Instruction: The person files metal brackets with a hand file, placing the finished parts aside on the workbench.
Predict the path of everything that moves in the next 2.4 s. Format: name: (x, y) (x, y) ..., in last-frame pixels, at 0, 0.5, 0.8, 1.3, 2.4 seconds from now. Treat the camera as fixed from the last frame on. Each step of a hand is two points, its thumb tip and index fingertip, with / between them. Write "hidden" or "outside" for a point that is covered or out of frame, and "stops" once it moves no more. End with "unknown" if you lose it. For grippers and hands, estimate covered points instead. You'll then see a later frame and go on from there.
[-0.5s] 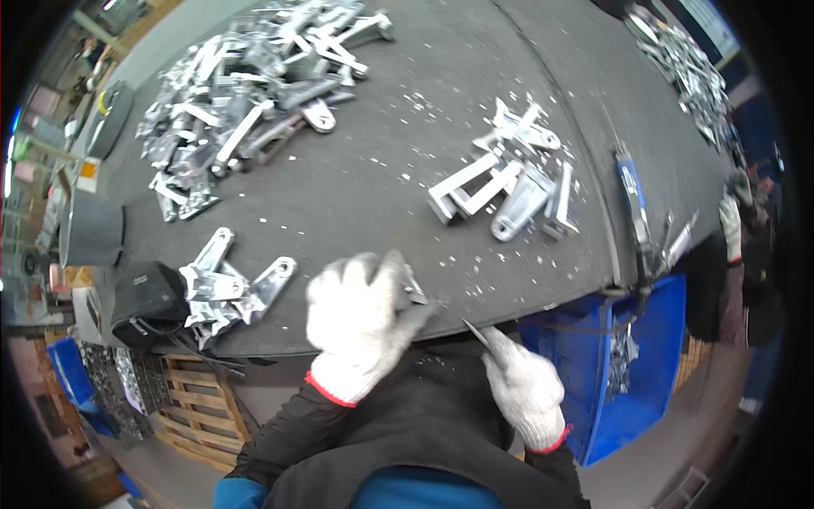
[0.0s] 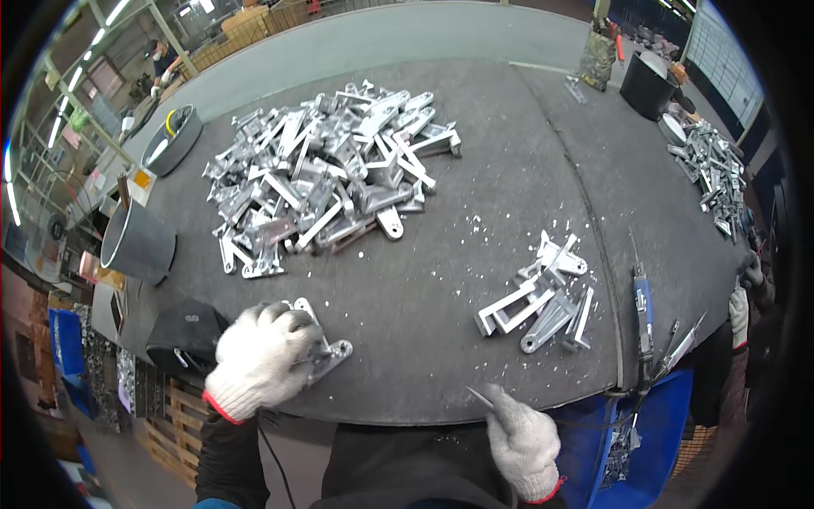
thin metal hand file: (481, 397) (479, 329) (481, 352) (488, 377) (493, 380)
silver metal bracket: (409, 317) (369, 246) stops
silver metal bracket: hidden hidden (302, 229) (409, 296) (374, 364)
left hand: (301, 366)/(315, 333) (305, 247)/(309, 236) (364, 278)/(327, 241) (384, 319)/(381, 280) (374, 397)/(378, 377)
right hand: (493, 418)/(491, 390) (498, 352)/(493, 324) (495, 377)/(497, 343) (497, 403)/(503, 374) (501, 407)/(508, 377)

